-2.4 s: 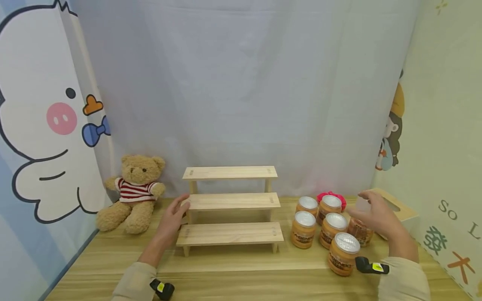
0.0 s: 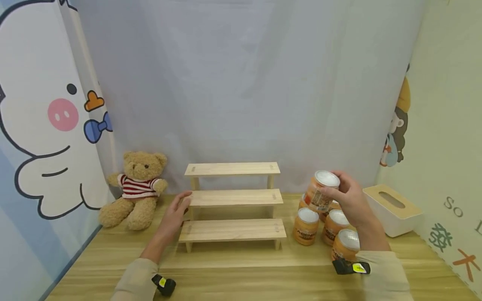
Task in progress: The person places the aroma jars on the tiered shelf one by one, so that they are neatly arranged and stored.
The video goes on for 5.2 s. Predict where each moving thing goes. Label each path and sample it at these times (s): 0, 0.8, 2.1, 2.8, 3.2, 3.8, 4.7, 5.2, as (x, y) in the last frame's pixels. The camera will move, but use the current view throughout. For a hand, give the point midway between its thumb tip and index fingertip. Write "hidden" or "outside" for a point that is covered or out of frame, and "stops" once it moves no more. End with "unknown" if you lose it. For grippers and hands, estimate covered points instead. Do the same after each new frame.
orange aroma jar with picture label: (321, 191) (254, 175) (219, 156) stops
right hand: (314, 180) (248, 163) (215, 149) (221, 151) (247, 160) (293, 179) (339, 214) (329, 212)

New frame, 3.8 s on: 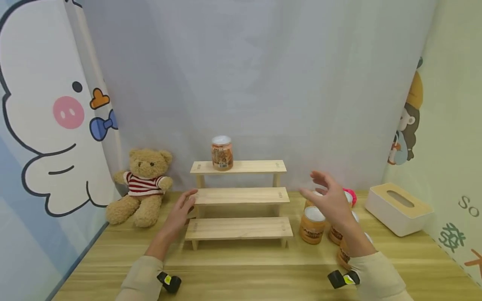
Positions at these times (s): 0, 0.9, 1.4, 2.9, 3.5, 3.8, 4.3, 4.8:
orange aroma jar with silver lid: (344, 225) (344, 225) (344, 225) (363, 206) (329, 199) (302, 199) (277, 181) (272, 160)
right hand: (300, 178) (347, 214) (337, 212) (353, 196) (321, 188) (296, 187) (273, 169) (267, 152)

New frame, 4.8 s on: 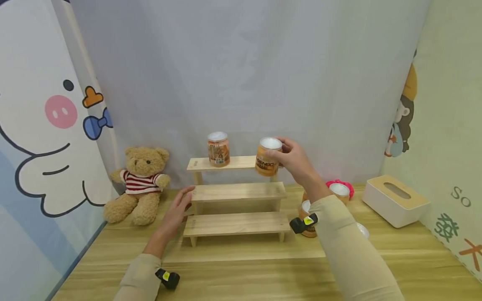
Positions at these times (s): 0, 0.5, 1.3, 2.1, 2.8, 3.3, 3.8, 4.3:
orange aroma jar with silver lid: (268, 156) (260, 151) (255, 148) stops
orange aroma jar with silver lid: (360, 235) (360, 235) (360, 235) (360, 235) (360, 235) (360, 235) (360, 235) (356, 244)
right hand: (263, 147) (253, 142) (252, 139) (271, 151) (302, 177) (320, 197) (331, 215) (339, 229)

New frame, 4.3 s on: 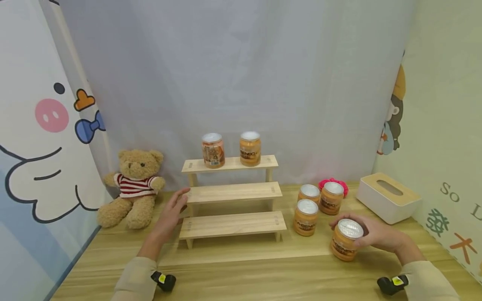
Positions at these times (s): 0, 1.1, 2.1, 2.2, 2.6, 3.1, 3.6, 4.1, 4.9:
orange aroma jar with silver lid: (346, 240) (347, 224) (328, 213) (322, 212) (306, 211) (275, 206) (247, 193) (226, 184) (215, 181)
right hand: (333, 227) (336, 210) (317, 199) (313, 200) (297, 198) (267, 191) (240, 179) (220, 171) (212, 171)

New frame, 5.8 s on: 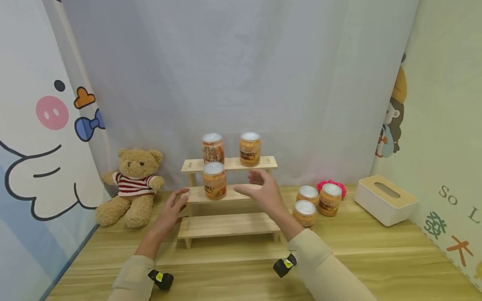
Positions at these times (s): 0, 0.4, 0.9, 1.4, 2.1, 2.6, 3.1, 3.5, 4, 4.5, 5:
orange aroma jar with silver lid: (304, 217) (304, 217) (304, 217) (304, 217) (301, 218) (302, 218) (302, 219) (298, 212) (281, 206) (265, 193) (258, 182)
right hand: (239, 176) (271, 189) (295, 190) (296, 200) (296, 204) (297, 205) (296, 207) (293, 200) (277, 196) (263, 182) (256, 172)

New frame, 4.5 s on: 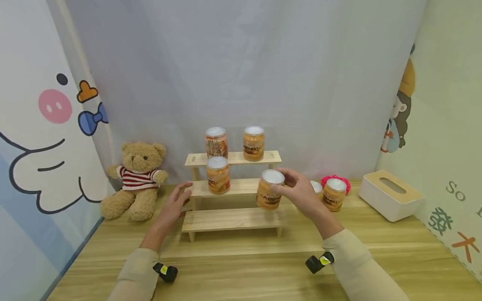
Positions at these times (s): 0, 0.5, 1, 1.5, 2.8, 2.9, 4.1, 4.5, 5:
orange aroma jar with silver lid: (270, 189) (262, 178) (256, 175) stops
right hand: (267, 177) (259, 167) (253, 164) (253, 163) (294, 171) (300, 172) (327, 181) (327, 182) (333, 183)

